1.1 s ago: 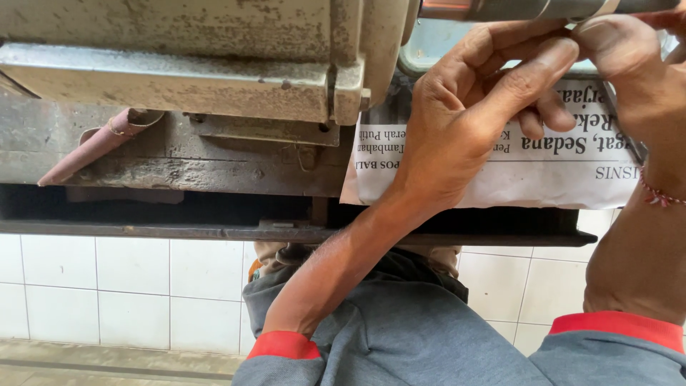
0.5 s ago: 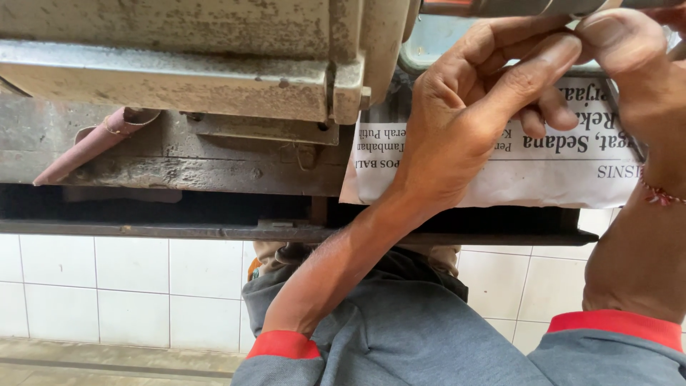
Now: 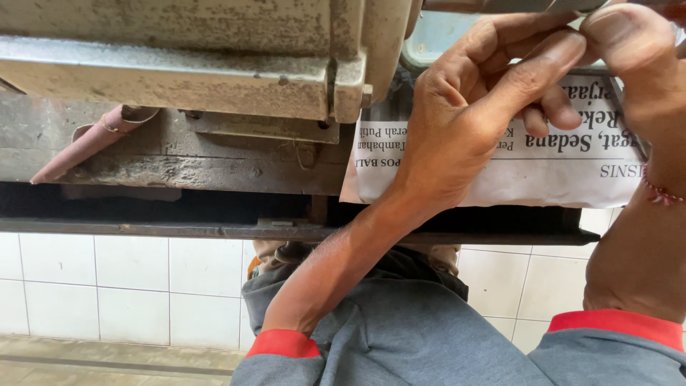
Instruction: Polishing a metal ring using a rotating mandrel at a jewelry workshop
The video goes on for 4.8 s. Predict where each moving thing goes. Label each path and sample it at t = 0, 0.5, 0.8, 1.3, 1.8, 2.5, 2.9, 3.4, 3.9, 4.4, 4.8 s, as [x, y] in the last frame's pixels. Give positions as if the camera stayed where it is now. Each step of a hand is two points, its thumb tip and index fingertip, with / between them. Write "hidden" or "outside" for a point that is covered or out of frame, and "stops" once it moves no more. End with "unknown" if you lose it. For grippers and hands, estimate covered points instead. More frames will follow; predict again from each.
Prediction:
right hand: [584, 15]/[493, 87] [597, 9]/[582, 68] [592, 7]/[587, 77] [592, 12]/[603, 73] [581, 20]/[566, 107] [585, 18]/[580, 103] [603, 4]/[589, 54] [610, 2]/[595, 35] [598, 1]/[601, 74] [584, 10]/[594, 86] outside/[601, 65]

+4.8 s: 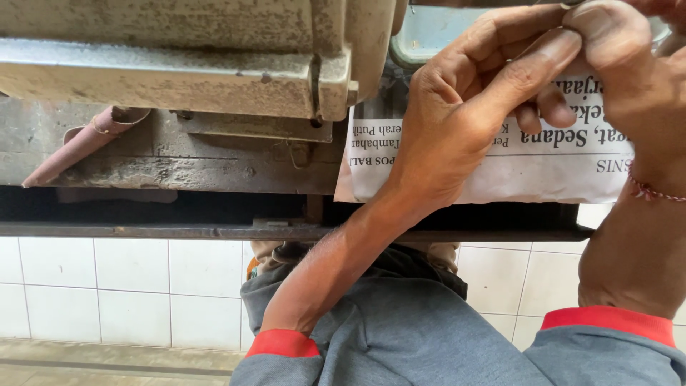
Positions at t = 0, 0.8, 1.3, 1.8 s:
right hand: outside/[594, 60] [578, 7]/[567, 92] [579, 8]/[577, 96] [578, 13]/[605, 5]

